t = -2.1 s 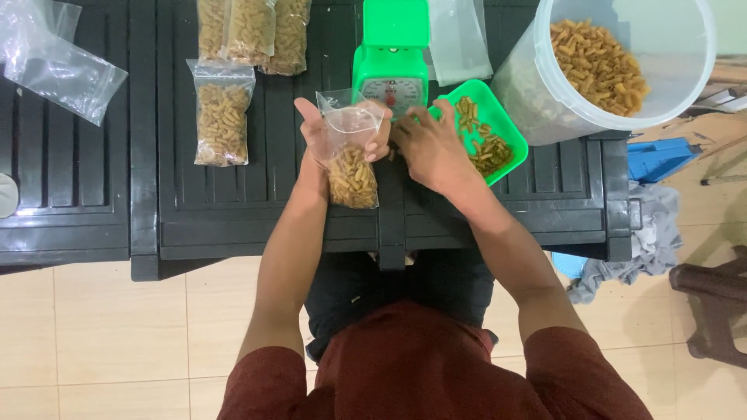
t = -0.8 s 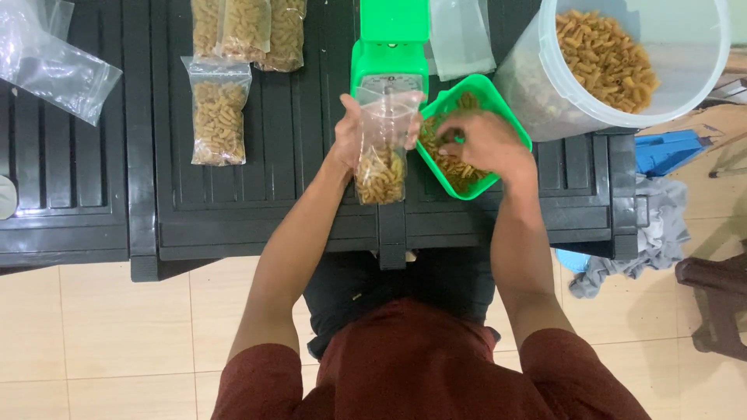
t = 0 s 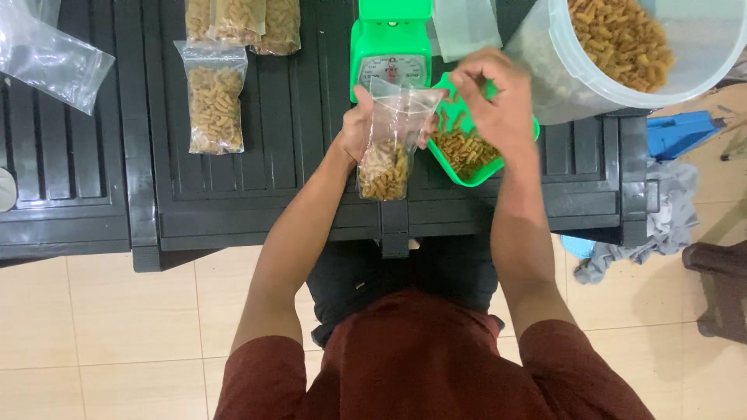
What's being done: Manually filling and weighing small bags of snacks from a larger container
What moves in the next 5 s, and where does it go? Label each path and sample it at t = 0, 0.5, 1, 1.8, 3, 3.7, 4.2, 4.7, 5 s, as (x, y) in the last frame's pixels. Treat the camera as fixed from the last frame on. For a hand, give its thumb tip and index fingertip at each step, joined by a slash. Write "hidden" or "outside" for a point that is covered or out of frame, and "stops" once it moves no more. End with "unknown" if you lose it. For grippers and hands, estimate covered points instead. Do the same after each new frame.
left hand: (356, 82)/(438, 96) (361, 80)/(441, 97) (366, 91)/(448, 104) (369, 93)/(447, 105) (377, 83)/(442, 102) (375, 89)/(443, 107) (376, 90)/(448, 109) (376, 93)/(449, 116) (373, 87)/(445, 106)
right hand: (454, 73)/(454, 80) (445, 133)/(444, 126) (432, 89)/(424, 79) (447, 98)/(439, 89) (446, 122)/(447, 113) (436, 94)/(436, 75) (450, 131)/(450, 120) (447, 85)/(447, 86) (457, 89)/(454, 76)

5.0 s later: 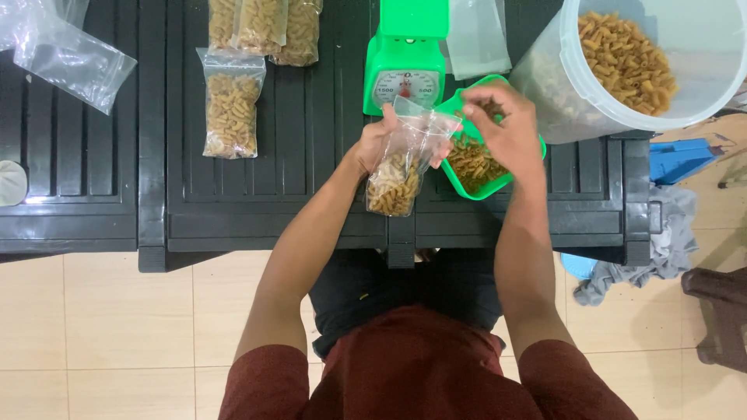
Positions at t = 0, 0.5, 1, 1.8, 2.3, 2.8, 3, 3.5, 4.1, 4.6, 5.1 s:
left hand: (385, 103)/(452, 123) (386, 103)/(454, 123) (388, 107)/(449, 139) (384, 101)/(454, 125) (388, 102)/(452, 123) (382, 102)/(453, 126) stops
right hand: (465, 107)/(462, 95) (454, 139)/(453, 130) (449, 111)/(433, 109) (449, 148)/(446, 127) (450, 152)/(453, 142) (452, 109)/(453, 100) (451, 108)/(447, 102) (462, 107)/(453, 96) (461, 112)/(465, 101) (442, 117)/(445, 109) (455, 133)/(445, 120)

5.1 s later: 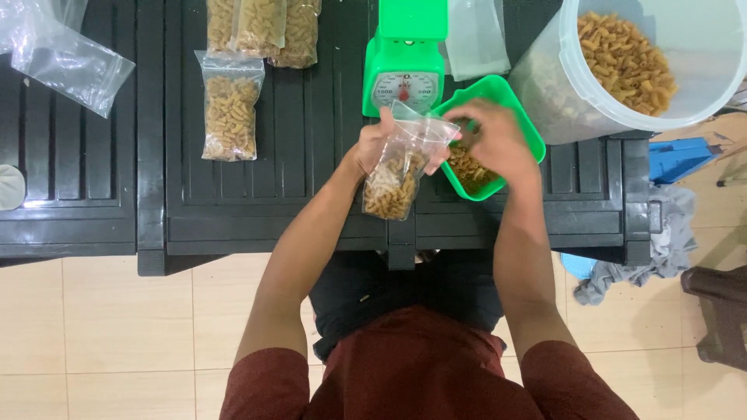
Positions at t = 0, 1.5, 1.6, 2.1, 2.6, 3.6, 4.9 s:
right hand: (455, 135)/(445, 121) (463, 150)/(448, 136) (461, 148)/(447, 136) (443, 115)/(449, 110) (460, 155)/(456, 144) (470, 140)/(447, 122) (470, 155)/(463, 158)

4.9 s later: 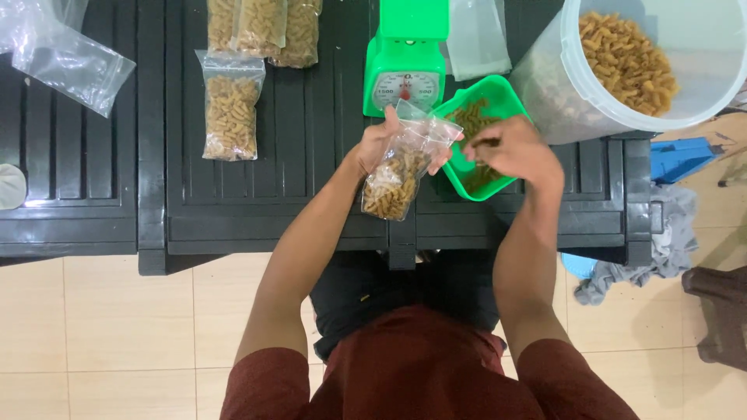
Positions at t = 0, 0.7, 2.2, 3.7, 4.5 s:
right hand: (473, 155)/(466, 157) (462, 132)/(460, 125) (466, 107)/(451, 97) (460, 148)/(455, 138) (458, 151)/(452, 135)

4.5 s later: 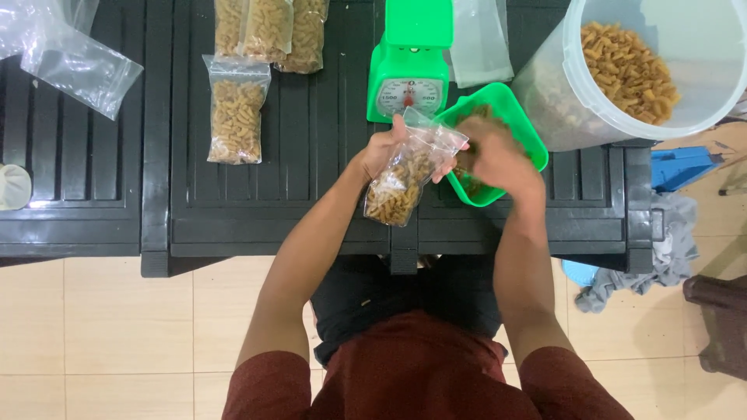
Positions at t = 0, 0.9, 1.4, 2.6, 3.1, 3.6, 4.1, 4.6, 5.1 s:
left hand: (398, 115)/(457, 140) (398, 116)/(454, 141) (396, 118)/(453, 142) (397, 117)/(454, 144) (398, 113)/(456, 142) (397, 116)/(458, 142) (359, 110)/(416, 133) (374, 199)/(454, 97) (382, 205)/(377, 148)
right hand: (458, 157)/(453, 142) (476, 107)/(490, 99) (466, 119)/(464, 116) (466, 127)/(457, 119) (455, 166)/(454, 150) (455, 122)/(452, 115) (463, 144)/(459, 119) (411, 203)/(406, 160) (358, 216)/(389, 157)

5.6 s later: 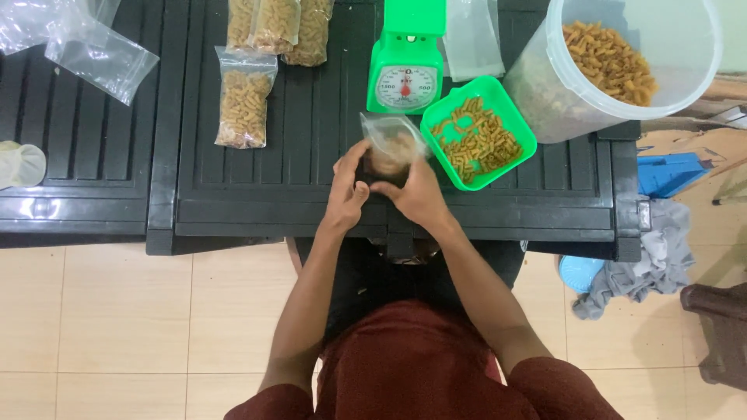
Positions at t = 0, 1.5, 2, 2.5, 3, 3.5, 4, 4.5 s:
clear zip bag of snacks: (390, 149) (384, 153) (385, 151) (385, 132) (387, 130) (382, 134) (381, 127) (382, 155)
left hand: (363, 184)/(365, 142) (384, 174)/(374, 144) (361, 160)/(367, 131) (360, 146)/(356, 111) (362, 146)/(369, 116) (349, 146)/(358, 108) (378, 154)/(366, 113) (365, 151)/(393, 77)
right hand: (361, 184)/(396, 137) (382, 175)/(390, 149) (384, 162)/(385, 161) (361, 164)/(393, 128) (372, 162)/(398, 121) (371, 170)/(395, 129) (369, 158)/(396, 119) (373, 190)/(382, 147)

